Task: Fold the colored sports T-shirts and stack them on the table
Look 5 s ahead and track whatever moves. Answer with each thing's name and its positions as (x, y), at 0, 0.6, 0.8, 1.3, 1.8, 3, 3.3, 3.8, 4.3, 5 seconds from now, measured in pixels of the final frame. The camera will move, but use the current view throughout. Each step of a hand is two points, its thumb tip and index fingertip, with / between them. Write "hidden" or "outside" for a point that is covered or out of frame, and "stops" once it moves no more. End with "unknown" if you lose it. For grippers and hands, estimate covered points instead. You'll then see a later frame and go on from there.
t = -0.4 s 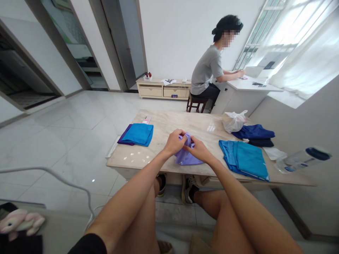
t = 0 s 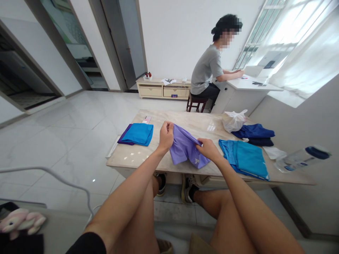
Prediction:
light purple printed T-shirt: (186, 148) (190, 149) (187, 148) (179, 149) (184, 155) (185, 153) (179, 142) (181, 153) (180, 156) (177, 165)
left hand: (173, 122)/(173, 127) (182, 135)/(179, 139) (177, 131)/(178, 132) (158, 121)/(160, 127) (167, 134)/(169, 132) (182, 140)/(183, 145) (164, 121)/(166, 127) (184, 128)/(185, 134) (182, 144)/(181, 141) (158, 116)/(147, 113)
right hand: (197, 145)/(196, 146) (204, 138)/(203, 137) (197, 143)/(200, 145) (199, 139)/(204, 142) unknown

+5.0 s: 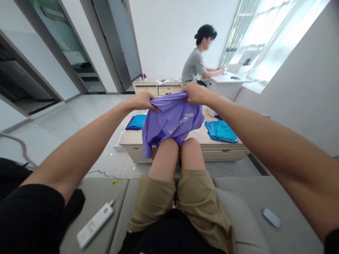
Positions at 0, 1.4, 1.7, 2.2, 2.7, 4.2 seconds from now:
light purple printed T-shirt: (171, 121) (181, 133) (179, 144) (168, 139) (170, 122) (169, 135)
left hand: (158, 92)/(152, 92) (162, 108)/(163, 114) (181, 125)/(178, 119) (166, 119)/(169, 118) (145, 106)/(142, 104) (142, 125)/(139, 130)
right hand: (179, 99)/(182, 92) (203, 104)/(201, 107) (190, 109)/(185, 111) (177, 136)/(177, 134) (192, 106)/(190, 102) (200, 122)/(201, 125)

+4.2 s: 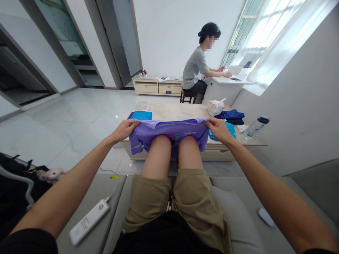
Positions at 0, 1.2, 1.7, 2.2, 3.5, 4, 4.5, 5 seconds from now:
light purple printed T-shirt: (169, 131) (170, 136) (173, 121) (173, 118) (170, 124) (168, 125) (174, 115) (175, 123)
left hand: (141, 120)/(138, 125) (144, 127)/(144, 131) (160, 117)/(158, 121) (160, 110)/(159, 114) (129, 114)/(133, 113) (124, 117)/(127, 117) (121, 100)/(122, 102) (144, 108)/(142, 108)
right hand: (202, 119)/(202, 123) (190, 127)/(187, 131) (186, 111)/(186, 116) (193, 110)/(191, 111) (210, 116)/(209, 115) (216, 119)/(209, 117) (226, 99)/(222, 98) unknown

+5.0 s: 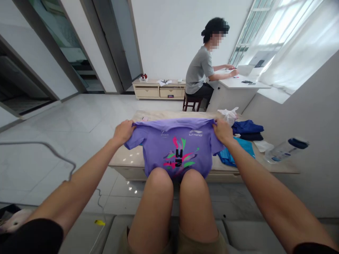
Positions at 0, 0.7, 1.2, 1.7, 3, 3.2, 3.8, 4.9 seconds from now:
light purple printed T-shirt: (176, 147) (179, 144) (177, 142) (178, 147) (176, 151) stops
left hand: (136, 129)/(135, 128) (169, 129)/(165, 124) (157, 157)/(158, 153) (176, 141)/(175, 143) (162, 157)/(160, 156) (162, 158)/(161, 156) (162, 155)/(160, 155) (164, 155)/(161, 154)

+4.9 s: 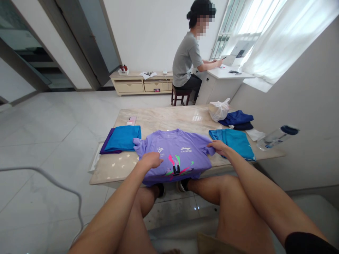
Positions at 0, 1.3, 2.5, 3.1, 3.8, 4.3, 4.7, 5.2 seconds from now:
left hand: (162, 161)/(158, 159) (162, 161)/(158, 160) (155, 161)/(152, 161) (147, 157)/(144, 156) (147, 147)/(142, 146) (144, 144)/(139, 142) unknown

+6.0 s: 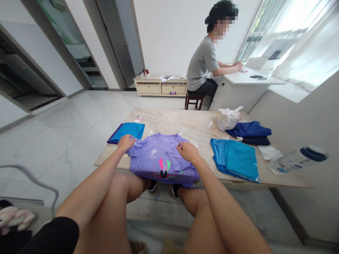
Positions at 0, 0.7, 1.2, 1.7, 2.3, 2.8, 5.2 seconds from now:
light purple printed T-shirt: (163, 159) (167, 159) (168, 157) (167, 159) (166, 159) (166, 146) (157, 156)
left hand: (135, 139)/(133, 138) (160, 145)/(161, 143) (158, 165)/(162, 150) (150, 168)/(157, 146) (152, 143)/(149, 139) (154, 115)/(154, 113) (172, 151)/(171, 151)
right hand: (178, 147)/(178, 149) (183, 150)/(183, 151) (180, 161)/(179, 151) (183, 164)/(184, 153) (184, 147)/(188, 142) (185, 116)/(184, 115) unknown

